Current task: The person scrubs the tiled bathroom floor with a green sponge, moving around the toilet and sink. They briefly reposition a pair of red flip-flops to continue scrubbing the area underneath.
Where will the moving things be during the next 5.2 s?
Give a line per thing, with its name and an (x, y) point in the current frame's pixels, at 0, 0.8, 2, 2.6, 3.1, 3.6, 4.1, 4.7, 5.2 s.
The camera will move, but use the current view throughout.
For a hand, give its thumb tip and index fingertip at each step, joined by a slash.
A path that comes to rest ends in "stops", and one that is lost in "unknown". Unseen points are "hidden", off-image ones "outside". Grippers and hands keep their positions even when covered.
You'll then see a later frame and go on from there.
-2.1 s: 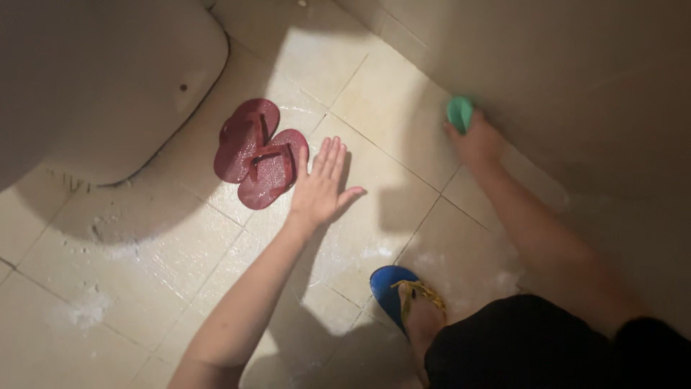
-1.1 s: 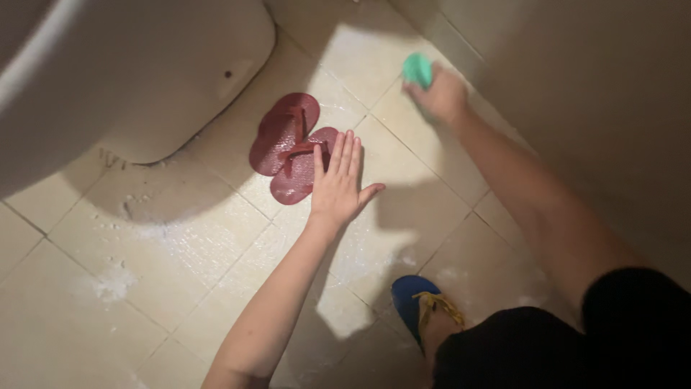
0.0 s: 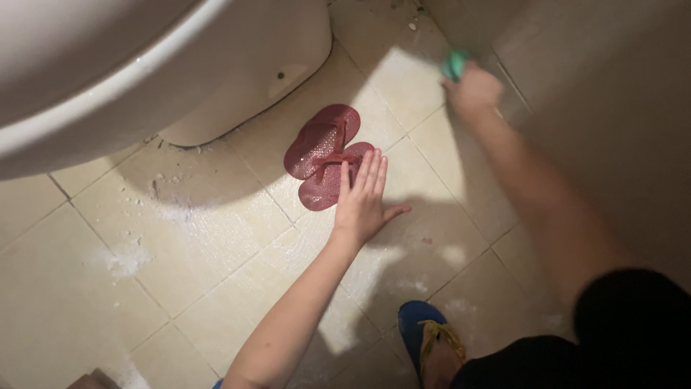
green scrub brush: (455, 67) (439, 260) (452, 242) (346, 282) (204, 227) (282, 111) (254, 133) (96, 251) (100, 245)
left hand: (408, 211)/(379, 157) (460, 255)/(455, 195) (478, 253)/(479, 192) (314, 257)/(297, 192) (194, 267)/(156, 216) (123, 275)/(65, 234) (79, 280)/(11, 242) (57, 285)/outside (38, 291)/outside
right hand: (441, 84)/(468, 78) (438, 268)/(455, 255) (440, 260)/(451, 250) (363, 297)/(357, 279) (205, 240)/(218, 223) (262, 132)/(284, 125) (237, 154)/(261, 145) (98, 278)/(114, 255) (128, 262)/(136, 250)

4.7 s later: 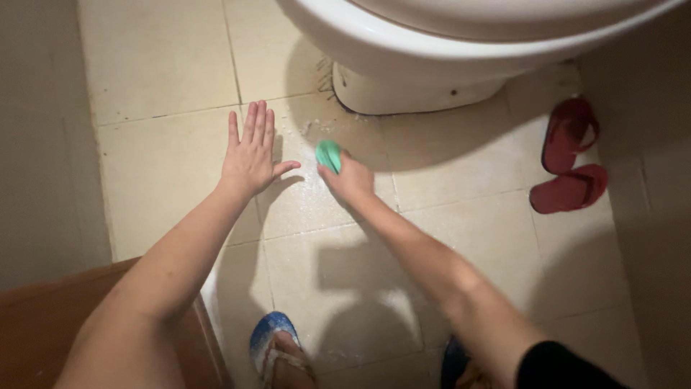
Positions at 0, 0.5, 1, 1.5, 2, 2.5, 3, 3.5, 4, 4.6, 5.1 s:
green scrub brush: (329, 157) (317, 151) (327, 182) (325, 183) (235, 70) outside hidden hidden hidden hidden hidden
left hand: (299, 166)/(268, 109) (289, 162)/(246, 111) (277, 148)/(226, 100) (281, 118)/(206, 79) outside unknown
right hand: (321, 179)/(334, 167) (330, 178)/(337, 172) (334, 199)/(339, 196) (319, 200)/(336, 185) (225, 105)/(264, 85) outside unknown

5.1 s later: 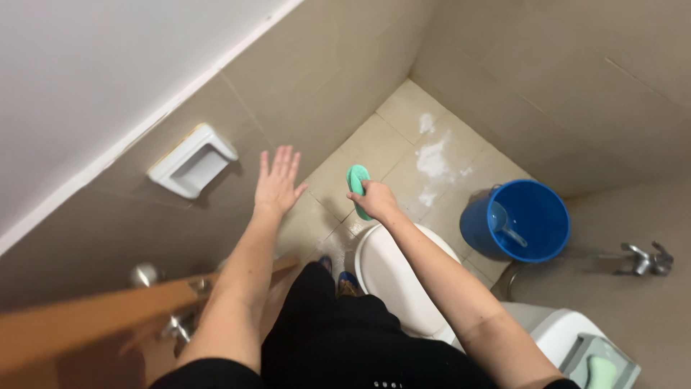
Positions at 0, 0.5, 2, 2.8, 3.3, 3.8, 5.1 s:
green scrub brush: (358, 188) (422, 177) outside outside outside outside outside
brown wooden door: (97, 335) hidden outside outside outside outside outside
left hand: (305, 187)/(295, 153) (342, 220)/(343, 184) outside outside outside outside outside
right hand: (348, 194)/(362, 195) (412, 190)/(423, 190) outside outside outside outside outside

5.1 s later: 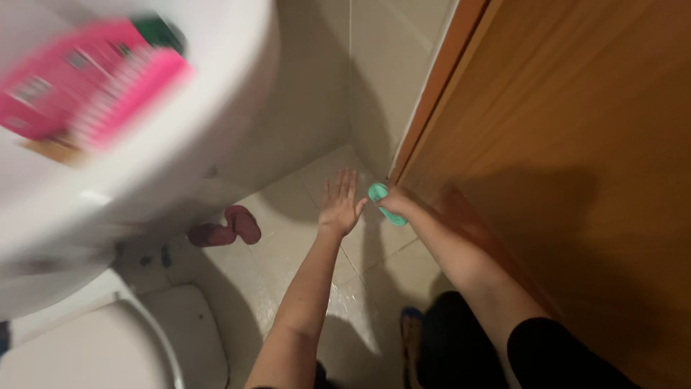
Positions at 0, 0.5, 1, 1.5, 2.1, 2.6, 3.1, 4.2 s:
green scrub brush: (383, 200) (393, 209) (397, 230) (331, 295) (394, 292) (355, 197) (379, 187) (296, 268)
left hand: (367, 200)/(353, 172) (342, 214)/(327, 189) (324, 241)/(305, 221) (313, 245)/(294, 227) (318, 247)/(301, 225) (318, 248)/(301, 226) (317, 245)/(300, 224) (285, 253)/(265, 234)
right hand: (374, 205)/(381, 194) (385, 215)/(393, 214) (396, 239)/(405, 224) (337, 285)/(334, 275) (383, 293)/(393, 275) (350, 211)/(361, 201) (371, 199)/(387, 188) (314, 260)/(318, 246)

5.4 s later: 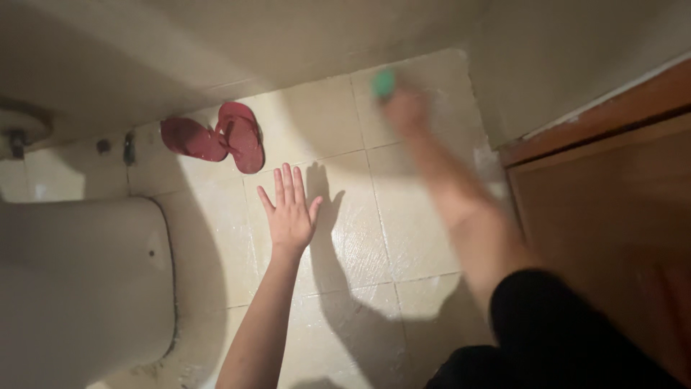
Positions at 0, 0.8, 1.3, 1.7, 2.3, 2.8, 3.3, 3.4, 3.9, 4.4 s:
green scrub brush: (383, 84) (510, 158) (513, 174) (398, 320) (338, 211) (350, 202) (251, 311) outside (214, 319) (266, 199)
left hand: (319, 197)/(292, 168) (436, 202)/(419, 164) (426, 210)/(410, 172) (385, 220)/(365, 186) (308, 245)/(286, 209) (254, 311)/(229, 278) (229, 380)/(195, 355) (223, 385)/(189, 361) outside outside
right hand: (380, 100)/(393, 89) (498, 175)/(522, 165) (494, 196)/(516, 177) (420, 316)/(419, 286) (355, 226)/(366, 205) (351, 223)/(365, 204) (275, 324)/(279, 313) (275, 376)/(275, 362) (232, 323)/(233, 299) (262, 218)/(275, 202)

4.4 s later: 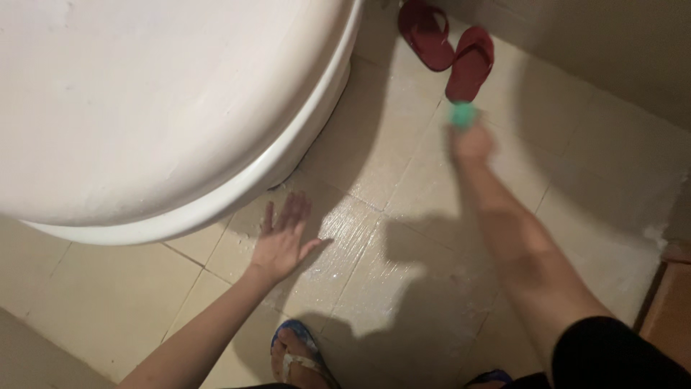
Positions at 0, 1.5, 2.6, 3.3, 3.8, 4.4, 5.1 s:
green scrub brush: (463, 116) (394, 199) outside hidden hidden outside outside
left hand: (321, 242)/(307, 202) (541, 97)/(553, 0) unknown
right hand: (445, 129)/(463, 125) (412, 200)/(416, 189) outside unknown

